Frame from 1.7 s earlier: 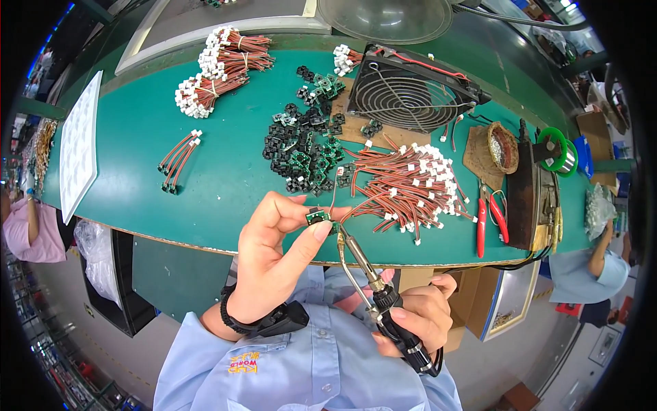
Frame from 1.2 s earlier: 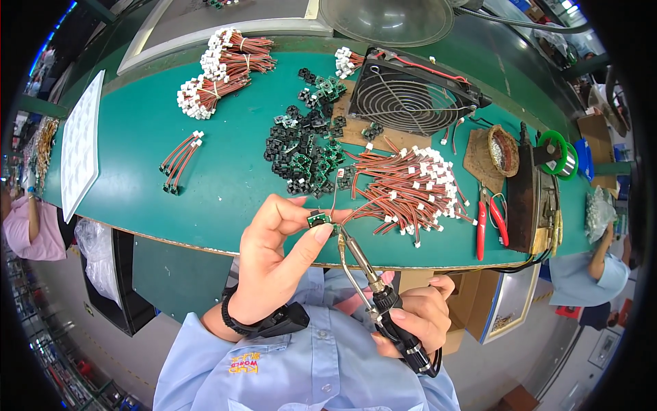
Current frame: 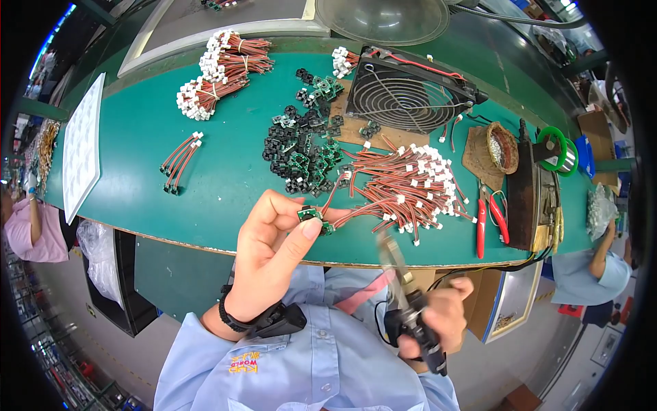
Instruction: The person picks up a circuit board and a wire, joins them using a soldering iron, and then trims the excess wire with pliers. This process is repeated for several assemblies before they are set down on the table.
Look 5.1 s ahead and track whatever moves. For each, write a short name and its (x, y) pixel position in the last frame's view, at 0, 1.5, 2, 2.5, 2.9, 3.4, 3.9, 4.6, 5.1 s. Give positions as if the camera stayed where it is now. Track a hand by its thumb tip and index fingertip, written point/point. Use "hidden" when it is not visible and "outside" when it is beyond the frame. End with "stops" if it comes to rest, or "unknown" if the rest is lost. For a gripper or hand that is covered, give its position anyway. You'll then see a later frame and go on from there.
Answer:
black soldering iron with solder feed tube: (413, 308) (405, 258) (420, 253) (450, 255) (452, 256) (411, 256) (367, 254) (389, 257) (413, 263)
small green circuit board with two attached wires: (316, 219) (185, 182) stops
left hand: (313, 221)/(303, 222) (360, 282)/(367, 273) (359, 279)/(366, 274) (285, 188)/(276, 131) (297, 199)/(292, 162) (349, 284)/(356, 277) (342, 282)/(346, 282) (352, 283)/(353, 280) (373, 289)/(376, 287)
right hand: (397, 330)/(428, 305) (372, 287)/(385, 273) (380, 286)/(396, 273) (414, 273)/(448, 268) (415, 276)/(449, 270) (382, 285)/(408, 274) (363, 290)/(367, 268) (372, 290)/(379, 275) (379, 289)/(403, 283)

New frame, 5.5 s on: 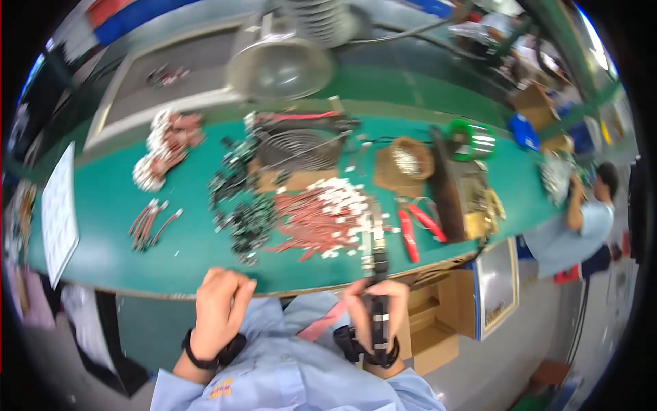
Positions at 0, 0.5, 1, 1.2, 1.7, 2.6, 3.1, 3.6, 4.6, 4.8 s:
black soldering iron with solder feed tube: (379, 279) (364, 271) (353, 259) (355, 259) (337, 262) (325, 267) (319, 266) (335, 258) (332, 325) (332, 325)
small green circuit board: hidden (249, 265) (280, 291) (292, 295) (289, 307) (286, 309) (284, 306) (287, 305) (268, 273) (267, 274)
red and black wire with white connector: hidden hidden (322, 291) (324, 296) (318, 305) (311, 311) (310, 306) (311, 298) (293, 249) (293, 250)
left hand: (243, 287)/(241, 286) (247, 274)/(244, 262) (276, 285)/(281, 276) (288, 290)/(299, 286) (277, 297)/(286, 291) (277, 300)/(285, 293) (281, 301)/(282, 291) (283, 300)/(278, 293) (261, 271)/(256, 268) (262, 271)/(257, 268)
right hand: (342, 298)/(370, 288) (330, 302)/(356, 290) (319, 296)/(346, 278) (319, 300)/(351, 281) (301, 308)/(330, 291) (292, 317)/(316, 298) (296, 310)/(316, 293) (306, 300)/(319, 279) (322, 353)/(329, 335) (323, 352)/(328, 334)

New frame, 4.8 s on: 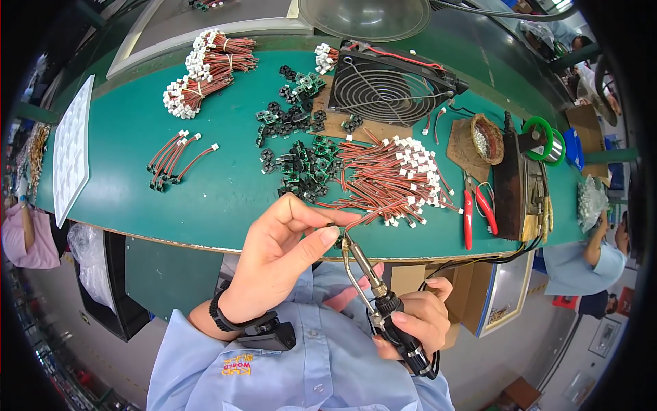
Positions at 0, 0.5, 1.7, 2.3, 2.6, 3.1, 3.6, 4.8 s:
black soldering iron with solder feed tube: (388, 306) (388, 305) (384, 308) (475, 241) (419, 216) (395, 195) (409, 243) (422, 241)
small green circuit board: (337, 237) hidden (336, 235) (332, 238) (274, 228) (266, 236) (323, 264) hidden
red and black wire with white connector: (376, 214) hidden (377, 208) (377, 218) (311, 195) (297, 218) (329, 295) hidden
red and black wire with white connector: hidden hidden hidden hidden hidden hidden (362, 254) (381, 270)
right hand: (368, 333)/(386, 317) (369, 330)/(388, 316) (367, 334)/(389, 316) (456, 224)/(476, 211) (389, 231)/(401, 223) (368, 216)/(376, 204) (363, 273)/(380, 261) (367, 272)/(407, 269)

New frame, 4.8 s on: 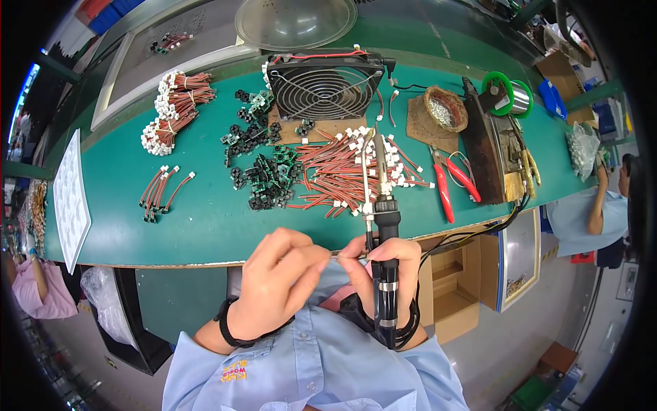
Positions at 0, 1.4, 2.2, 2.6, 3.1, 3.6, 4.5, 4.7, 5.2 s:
black soldering iron with solder feed tube: (386, 221) (358, 219) (356, 218) (355, 217) (354, 214) (358, 212) (366, 209) (381, 208) (373, 285)
small green circuit board: hidden (304, 258) (306, 258) (307, 257) (307, 255) (307, 255) (304, 258) (302, 253) (274, 216)
red and black wire with white connector: hidden (327, 249) (332, 251) (332, 250) (331, 249) (331, 248) (334, 238) (328, 229) (280, 193)
red and black wire with white connector: (351, 257) (335, 279) (339, 279) (339, 277) (339, 276) (340, 273) (343, 267) (344, 260) (307, 203)
left hand: (313, 264)/(319, 253) (289, 251)/(308, 236) (290, 251)/(311, 238) (292, 252)/(312, 236) (290, 253)/(310, 235) (293, 254)/(308, 232) (299, 257)/(303, 242) (295, 246)/(297, 242) (274, 221)/(266, 220)
right hand: (341, 262)/(373, 250) (311, 281)/(343, 262) (316, 284)/(340, 261) (317, 282)/(342, 258) (319, 280)/(341, 255) unknown

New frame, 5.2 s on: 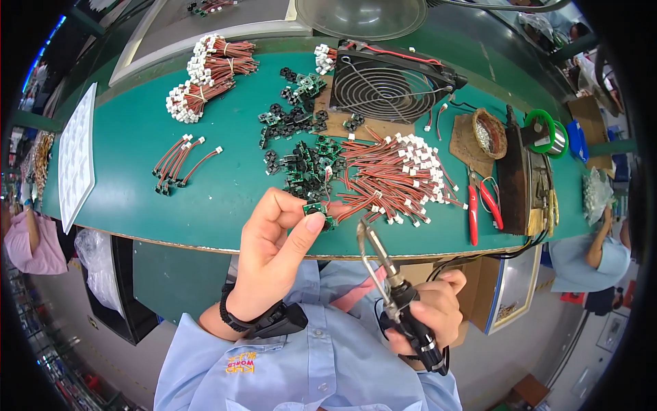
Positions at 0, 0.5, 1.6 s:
black soldering iron with solder feed tube: (403, 298) (389, 299) (389, 300)
right hand: (381, 330)/(413, 301) (370, 328)/(391, 306) (372, 329)/(393, 307)

